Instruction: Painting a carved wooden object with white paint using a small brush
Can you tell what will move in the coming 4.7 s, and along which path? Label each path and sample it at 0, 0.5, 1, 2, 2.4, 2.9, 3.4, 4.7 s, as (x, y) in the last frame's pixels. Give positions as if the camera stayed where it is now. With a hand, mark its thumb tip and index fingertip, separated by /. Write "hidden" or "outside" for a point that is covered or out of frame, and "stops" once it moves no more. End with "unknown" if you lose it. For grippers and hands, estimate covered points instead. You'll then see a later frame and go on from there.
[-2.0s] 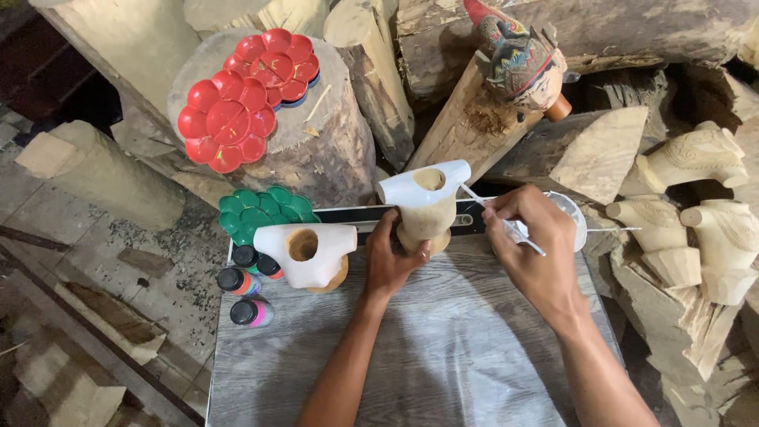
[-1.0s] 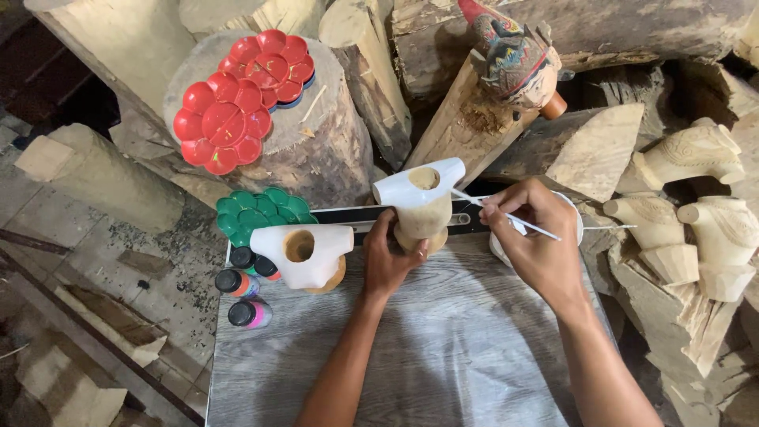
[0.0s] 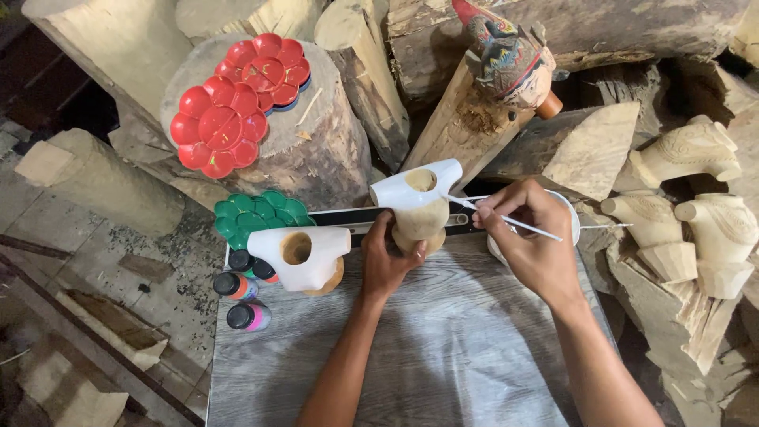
small thin paintbrush: (503, 218) (477, 236) (507, 231) (510, 208) (509, 211) (506, 214) (513, 207) (557, 236)
right hand: (481, 211)/(492, 220) (455, 234)/(468, 244) (484, 219)/(497, 231) (498, 201)/(508, 209) (489, 202)/(503, 208) (487, 206)/(497, 213) (495, 200)/(506, 209) (540, 240)/(539, 242)

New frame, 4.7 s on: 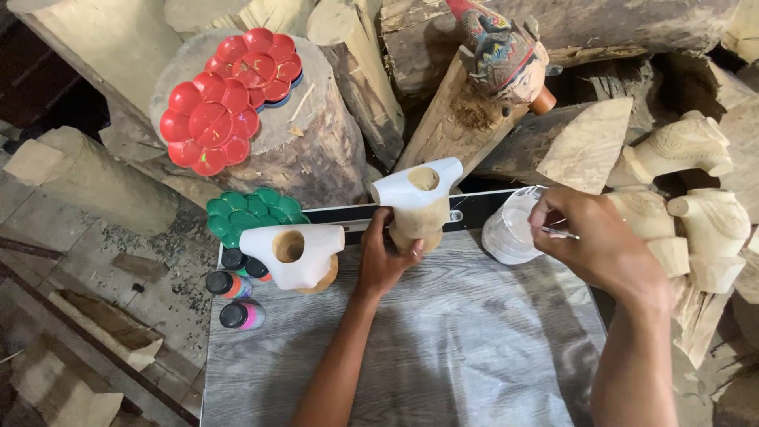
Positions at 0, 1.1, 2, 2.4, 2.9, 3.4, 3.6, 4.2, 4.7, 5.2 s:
small thin paintbrush: (553, 232) (578, 189) (581, 192) (564, 203) (571, 207) (551, 202) (466, 230) (434, 237) (430, 236) (426, 239)
right hand: (535, 236)/(534, 238) (557, 197)/(565, 191) (563, 197)/(563, 197) (539, 212)/(548, 218) (542, 217)/(558, 217) (522, 198)/(544, 194) (450, 231)/(463, 236) (424, 236)/(432, 242) (420, 236)/(424, 239) (413, 237)/(418, 243)

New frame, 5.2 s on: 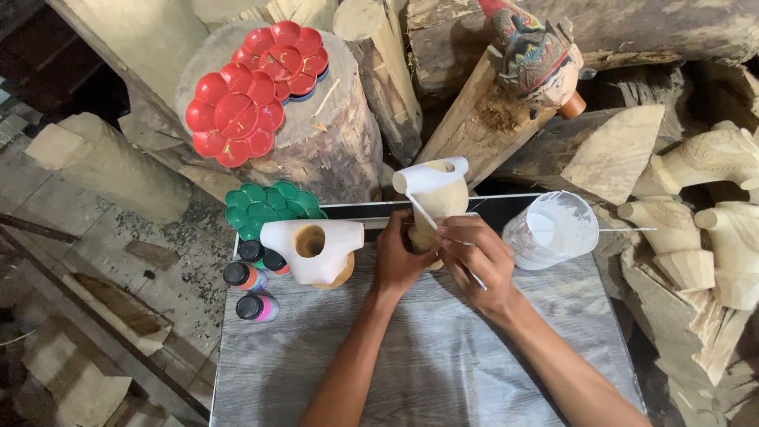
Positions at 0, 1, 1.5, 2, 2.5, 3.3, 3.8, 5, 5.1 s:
small thin paintbrush: (447, 241) (472, 233) (491, 226) (509, 220) (454, 236) (510, 217) (504, 232) (496, 228) (506, 224)
right hand: (434, 238)/(439, 244) (461, 227)/(466, 235) (482, 218)/(484, 228) (490, 209)/(498, 218) (447, 235)/(445, 241) (496, 210)/(501, 218) (483, 220)/(487, 231) (477, 224)/(480, 231) (490, 219)/(494, 226)

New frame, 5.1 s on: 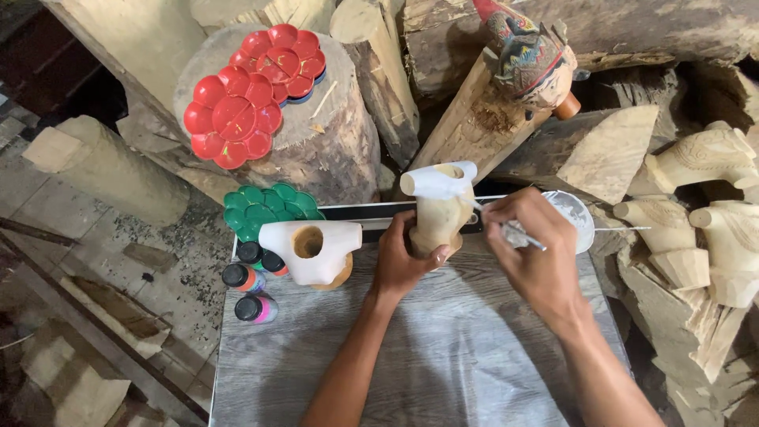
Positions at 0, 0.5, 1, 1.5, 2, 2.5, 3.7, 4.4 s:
small thin paintbrush: (503, 223) (515, 212) (513, 210) (498, 223) (516, 212) (537, 208) (520, 203) (520, 210)
left hand: (447, 251)/(418, 215) (440, 252)/(416, 216) (438, 253)/(416, 217) (440, 256)/(417, 216) (439, 256)/(418, 217) (439, 256)/(417, 217) (427, 250)/(414, 218) (430, 253)/(415, 220)
right hand: (487, 218)/(491, 225) (501, 209)/(507, 211) (505, 208)/(508, 213) (481, 221)/(490, 227) (507, 209)/(509, 212) (516, 206)/(524, 210) (512, 202)/(514, 203) (502, 211)/(512, 210)

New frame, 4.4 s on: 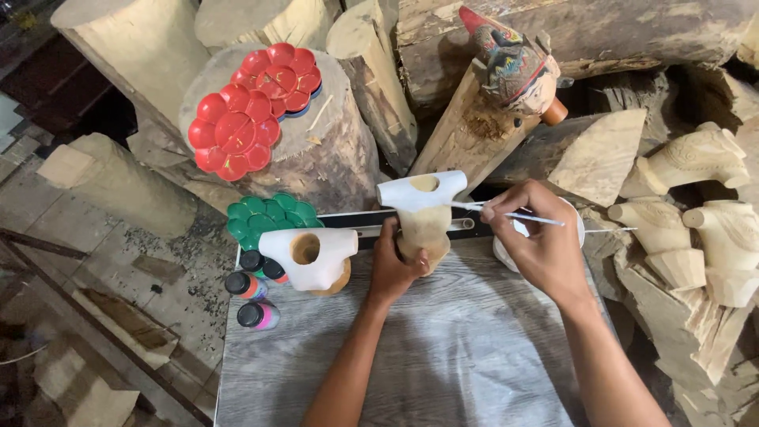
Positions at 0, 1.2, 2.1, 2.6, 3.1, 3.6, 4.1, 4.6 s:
small thin paintbrush: (505, 213) (493, 221) (499, 224) (514, 221) (510, 219) (511, 206) (511, 203) (517, 202)
left hand: (425, 258)/(410, 226) (437, 266)/(416, 225) (441, 267)/(419, 226) (437, 267)/(414, 226) (431, 263)/(415, 225) (423, 260)/(413, 225) stops
right hand: (489, 215)/(498, 214) (475, 219)/(490, 223) (488, 223)/(495, 228) (497, 219)/(502, 222) (495, 218)/(504, 222) (504, 206)/(505, 210) (503, 204)/(503, 206) (507, 201)/(511, 202)

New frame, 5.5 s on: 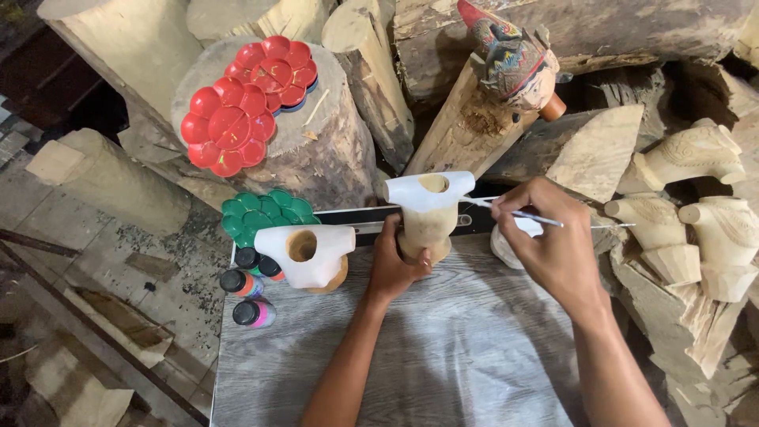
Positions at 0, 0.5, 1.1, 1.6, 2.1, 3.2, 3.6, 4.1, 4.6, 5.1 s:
small thin paintbrush: (511, 211) (506, 207) (516, 198) (516, 200) (516, 206) (525, 196) (516, 210) (498, 220) (487, 223) (475, 249)
left hand: (428, 258)/(414, 221) (424, 255)/(411, 222) (419, 254)/(409, 222) (422, 255)/(410, 220) (423, 257)/(411, 219) (426, 258)/(412, 222) (425, 259)/(412, 222) (433, 259)/(413, 220) (448, 264)/(415, 219) (450, 266)/(418, 221)
right hand: (496, 210)/(503, 211) (497, 210)/(503, 207) (508, 195)/(512, 196) (503, 197)/(510, 199) (494, 204)/(507, 205) (516, 192)/(521, 195) (493, 208)/(504, 209) (483, 217)/(496, 221) (467, 217)/(472, 224) (453, 237)/(452, 246)

